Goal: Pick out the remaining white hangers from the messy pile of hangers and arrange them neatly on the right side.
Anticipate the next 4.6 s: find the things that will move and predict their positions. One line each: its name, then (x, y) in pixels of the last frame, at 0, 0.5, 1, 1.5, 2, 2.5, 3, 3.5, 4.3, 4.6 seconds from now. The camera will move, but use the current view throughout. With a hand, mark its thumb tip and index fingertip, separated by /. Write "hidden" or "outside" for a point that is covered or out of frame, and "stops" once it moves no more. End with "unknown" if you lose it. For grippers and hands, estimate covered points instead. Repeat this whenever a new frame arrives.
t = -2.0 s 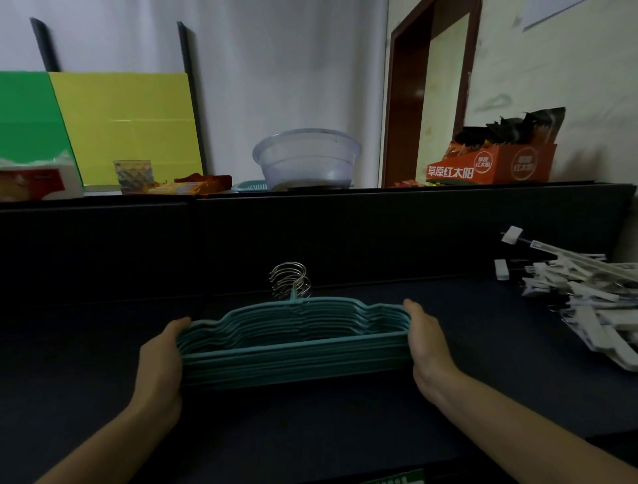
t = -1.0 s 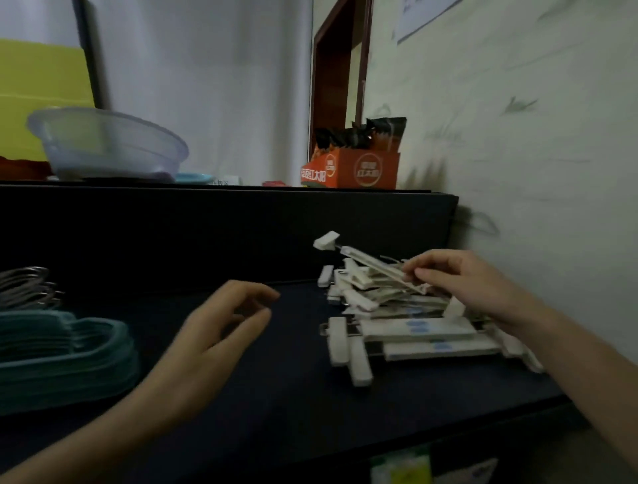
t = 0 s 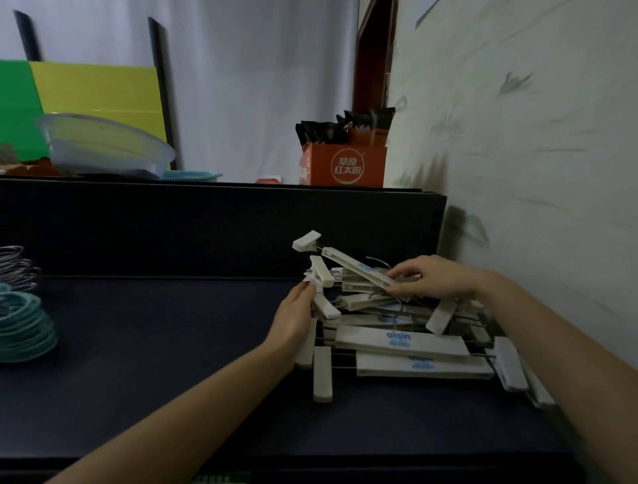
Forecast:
white clip hanger: (369, 273) (381, 244) (443, 221) (421, 188) (298, 195) (224, 278) (170, 321) (190, 312) (183, 308) (183, 308)
white clip hanger: (359, 273) (359, 273) (376, 271) (333, 204) (194, 265) (209, 290) (205, 294) (196, 292) stops
left hand: (311, 281)/(309, 275) (306, 248)/(305, 237) (372, 273)/(350, 273) (320, 216)/(319, 212) (179, 273)/(185, 273) (185, 297)/(195, 286) (180, 288)/(185, 290) (170, 277)/(179, 277) (319, 255)/(326, 260) (347, 263)/(355, 260)
right hand: (381, 287)/(376, 279) (394, 252)/(396, 259) (461, 241)/(462, 237) (443, 215)/(442, 209) (320, 223)/(320, 214) (257, 292)/(250, 277) (197, 324)/(195, 307) (214, 314)/(216, 298) (419, 285)/(408, 279) (433, 280)/(422, 276)

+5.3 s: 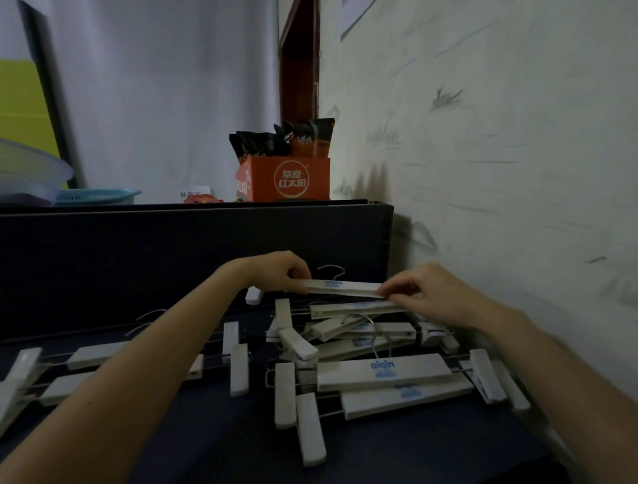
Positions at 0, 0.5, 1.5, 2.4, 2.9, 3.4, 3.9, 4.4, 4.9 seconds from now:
white clip hanger: (337, 287) (292, 265) (73, 428) (92, 434) stops
white clip hanger: (357, 308) (357, 308) (347, 300) (9, 473) outside outside outside stops
white clip hanger: (339, 325) (339, 325) (339, 325) (339, 325) (339, 325) (339, 325) (339, 325) (351, 317) (336, 275)
left hand: (310, 288)/(312, 286) (269, 269)/(269, 253) (1, 459)/(39, 419) (34, 458)/(90, 409) outside/(7, 381) (6, 389)/(37, 380) (217, 331)/(230, 327) (343, 330)/(314, 329) (322, 282)/(310, 267)
right hand: (388, 296)/(372, 292) (363, 295)/(351, 286) (363, 297)/(353, 294) (74, 456)/(91, 408) outside/(52, 480) outside/(62, 440) (351, 344)/(336, 339) (407, 379)/(395, 356) (402, 377)/(386, 353)

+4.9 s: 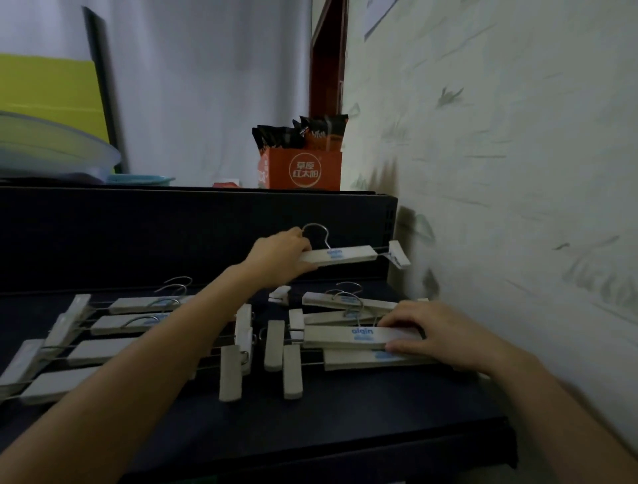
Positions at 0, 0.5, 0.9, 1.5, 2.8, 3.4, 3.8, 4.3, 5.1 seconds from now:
white clip hanger: (334, 255) (175, 255) (78, 421) (86, 425) (86, 431) stops
white clip hanger: (362, 337) (362, 311) (358, 300) (346, 295) (372, 255) (341, 284) (327, 294) (332, 296) (332, 296)
white clip hanger: (349, 301) (349, 301) (349, 301) (349, 301) (353, 303) (365, 325) (364, 328) (364, 331) (322, 256)
white clip hanger: (381, 357) (381, 357) (381, 357) (381, 357) (380, 355) (402, 395) (404, 401) (405, 401) (404, 381)
white clip hanger: (344, 317) (344, 317) (344, 317) (344, 317) (349, 316) (370, 342) (369, 346) stops
left hand: (319, 259)/(311, 247) (139, 274)/(163, 257) (1, 460)/(76, 406) (10, 463)/(91, 396) (358, 341)/(339, 292) (364, 396)/(368, 316) (365, 402)/(367, 319) (350, 337)/(346, 331) (312, 261)/(308, 255)
right hand: (379, 342)/(369, 323) (387, 324)/(377, 305) (382, 321)/(376, 304) (370, 313)/(361, 296) (382, 258)/(379, 251) (354, 283)/(351, 274) (341, 297)/(332, 288) (373, 318)/(362, 308) (394, 390)/(367, 362)

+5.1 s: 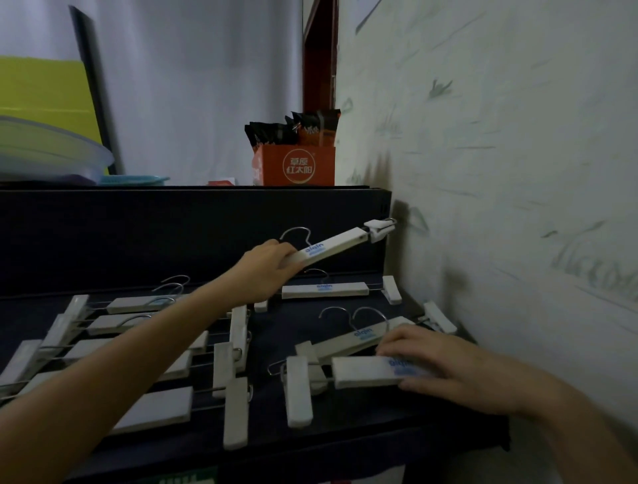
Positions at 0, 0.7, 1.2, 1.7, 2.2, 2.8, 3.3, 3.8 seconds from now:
white clip hanger: (316, 250) (324, 286) (339, 303) (337, 305) (332, 316) stops
white clip hanger: (399, 369) (386, 360) (400, 380) (401, 380) (424, 371) (378, 297) (346, 334) (344, 336)
white clip hanger: (362, 338) (362, 338) (362, 338) (362, 338) (381, 358) (394, 381) (402, 411) (407, 404)
left hand: (307, 255)/(304, 250) (311, 291)/(311, 281) (329, 308)/(324, 297) (328, 310)/(329, 288) (341, 326)/(345, 349) (363, 386)/(357, 368) (370, 414)/(367, 390) (370, 406)/(377, 378)
right hand: (390, 379)/(363, 353) (372, 379)/(362, 343) (393, 408)/(373, 362) (393, 402)/(381, 368) (417, 387)/(404, 357) (372, 305)/(363, 284) (346, 338)/(332, 320) (381, 276)/(368, 260)

